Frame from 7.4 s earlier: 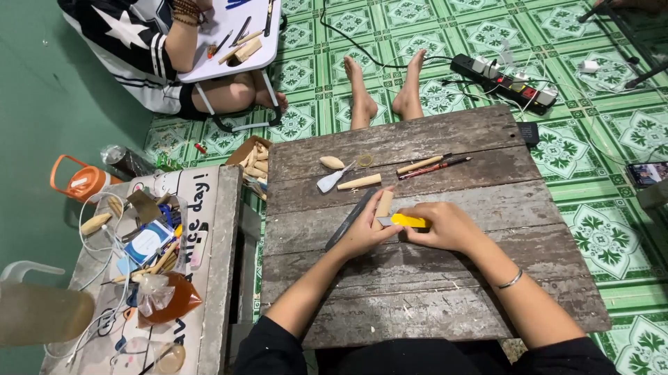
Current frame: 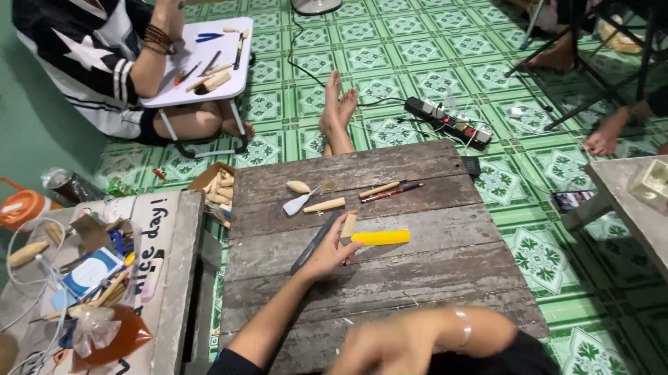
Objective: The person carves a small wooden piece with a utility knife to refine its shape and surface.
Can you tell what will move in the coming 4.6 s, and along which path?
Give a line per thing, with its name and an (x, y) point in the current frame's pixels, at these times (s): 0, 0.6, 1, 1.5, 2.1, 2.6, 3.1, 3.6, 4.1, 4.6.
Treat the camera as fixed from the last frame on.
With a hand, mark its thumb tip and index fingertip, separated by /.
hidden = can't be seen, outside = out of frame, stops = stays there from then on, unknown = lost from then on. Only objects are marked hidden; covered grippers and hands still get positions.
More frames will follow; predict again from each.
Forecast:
yellow utility knife: (378, 237) (379, 194) (392, 240) (388, 237) (395, 232) (393, 234) (390, 228) (388, 224) (380, 207) (377, 223)
faceted wooden dowel piece: (348, 227) (342, 177) (344, 217) (333, 225) (337, 219) (339, 220) (330, 217) (327, 216) (322, 199) (320, 214)
left hand: (359, 244)/(354, 210) (365, 208)/(363, 151) (369, 252)/(363, 182) (365, 254)/(357, 187) (371, 247)/(361, 182) (370, 251)/(360, 186) (366, 241)/(351, 194) (363, 238)/(351, 210) (358, 216)/(346, 194) (364, 233)/(337, 209)

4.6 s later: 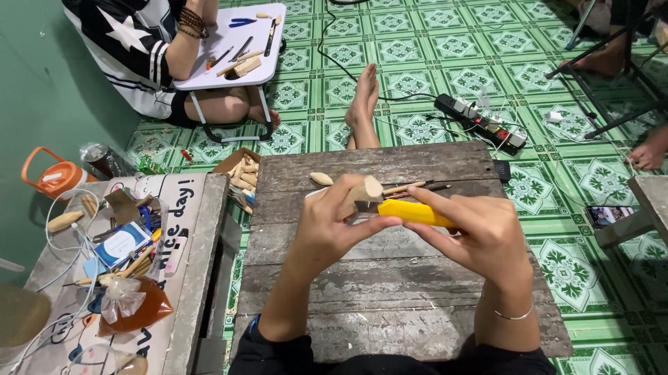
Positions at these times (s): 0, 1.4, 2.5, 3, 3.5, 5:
yellow utility knife: (413, 213) (420, 212) (417, 212) (417, 213) (426, 213) (415, 235)
faceted wooden dowel piece: (359, 197) (375, 197) (378, 193) (383, 195) (385, 193) (373, 218)
left hand: (401, 221)/(376, 194) (402, 219)/(401, 166) (405, 227)/(394, 168) (406, 226)/(403, 168) (412, 226)/(403, 170) (404, 253)/(393, 229)
right hand: (413, 219)/(411, 193) (422, 223)/(417, 196) (416, 221)/(412, 194) (416, 221)/(412, 194) (422, 221)/(416, 195) (420, 243)/(415, 210)

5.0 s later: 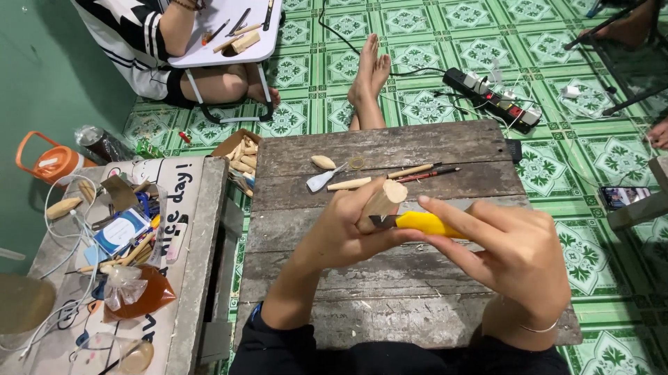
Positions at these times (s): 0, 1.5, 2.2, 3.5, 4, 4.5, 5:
yellow utility knife: (426, 223) (432, 217) (431, 216) (424, 220) (424, 199) (475, 190) (429, 202)
faceted wooden dowel piece: (382, 205) (385, 205) (383, 199) (382, 203) (378, 188) (368, 185) (376, 189)
left hand: (415, 243)/(403, 217) (424, 238)/(404, 221) (420, 235)/(415, 180) (420, 237)/(416, 186) (414, 209)/(400, 182) (367, 190)/(390, 154) (408, 217)/(404, 168)
right hand: (431, 231)/(428, 196) (427, 220)/(434, 190) (428, 219)/(431, 189) (423, 230)/(419, 191) (416, 211)/(425, 173) (456, 202)/(472, 160) (420, 213)/(422, 177)

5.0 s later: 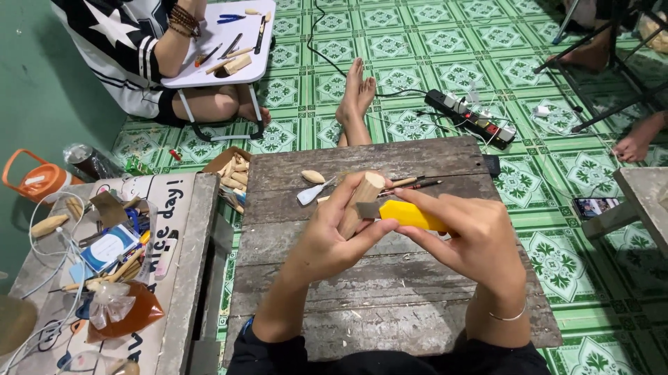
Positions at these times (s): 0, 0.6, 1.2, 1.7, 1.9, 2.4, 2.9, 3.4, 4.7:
yellow utility knife: (410, 215) (409, 194) (454, 162) (468, 182) (421, 198) (413, 223) (412, 208) (407, 216) (433, 204)
faceted wooden dowel piece: (360, 203) (362, 179) (373, 190) (368, 200) (369, 194) (374, 208) (363, 198) (362, 204) (355, 196)
left hand: (391, 229)/(386, 183) (391, 197)/(386, 166) (376, 183)/(396, 163) (362, 189)/(386, 158) (362, 180)/(391, 152) (399, 235)/(405, 180) (394, 214)/(390, 175) (391, 225)/(393, 184) (361, 213)/(363, 171)
right hand: (403, 226)/(403, 191) (402, 206)/(409, 171) (444, 174)/(436, 178) (469, 203)/(447, 194) (409, 208)/(420, 184) (402, 224)/(411, 205) (398, 212)/(405, 187) (397, 216)/(402, 189) (429, 208)/(425, 180)

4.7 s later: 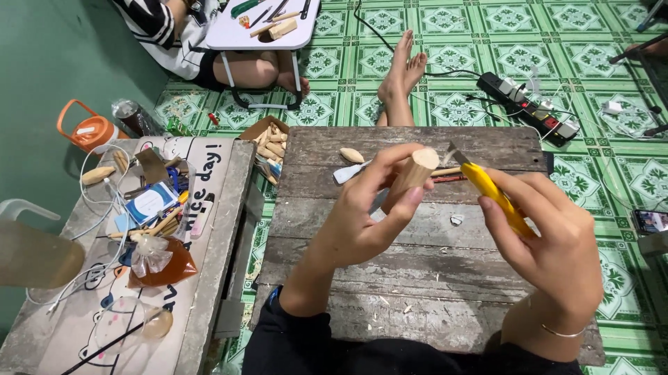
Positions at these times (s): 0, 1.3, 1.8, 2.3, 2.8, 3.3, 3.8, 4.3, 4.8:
yellow utility knife: (493, 196) (520, 186) (564, 200) (533, 202) (476, 208) (466, 215) (465, 218) (474, 213) (461, 223)
faceted wooden dowel piece: (410, 178) (411, 166) (477, 192) (462, 205) (425, 182) (431, 188) (432, 193) stops
left hand: (415, 197)/(423, 152) (412, 186)/(402, 145) (437, 217)/(431, 175) (448, 241)/(476, 185) (444, 237)/(456, 155) (455, 234)/(460, 146) (455, 237)/(460, 159) (461, 233)/(463, 171) (457, 240)/(461, 148)
right hand: (486, 200)/(487, 169) (512, 191)/(525, 158) (511, 210)/(556, 167) (497, 211)/(507, 173) (460, 228)/(466, 187) (458, 222)/(459, 186) (461, 221)/(467, 188) (466, 217)/(480, 185) (458, 228)/(458, 194)

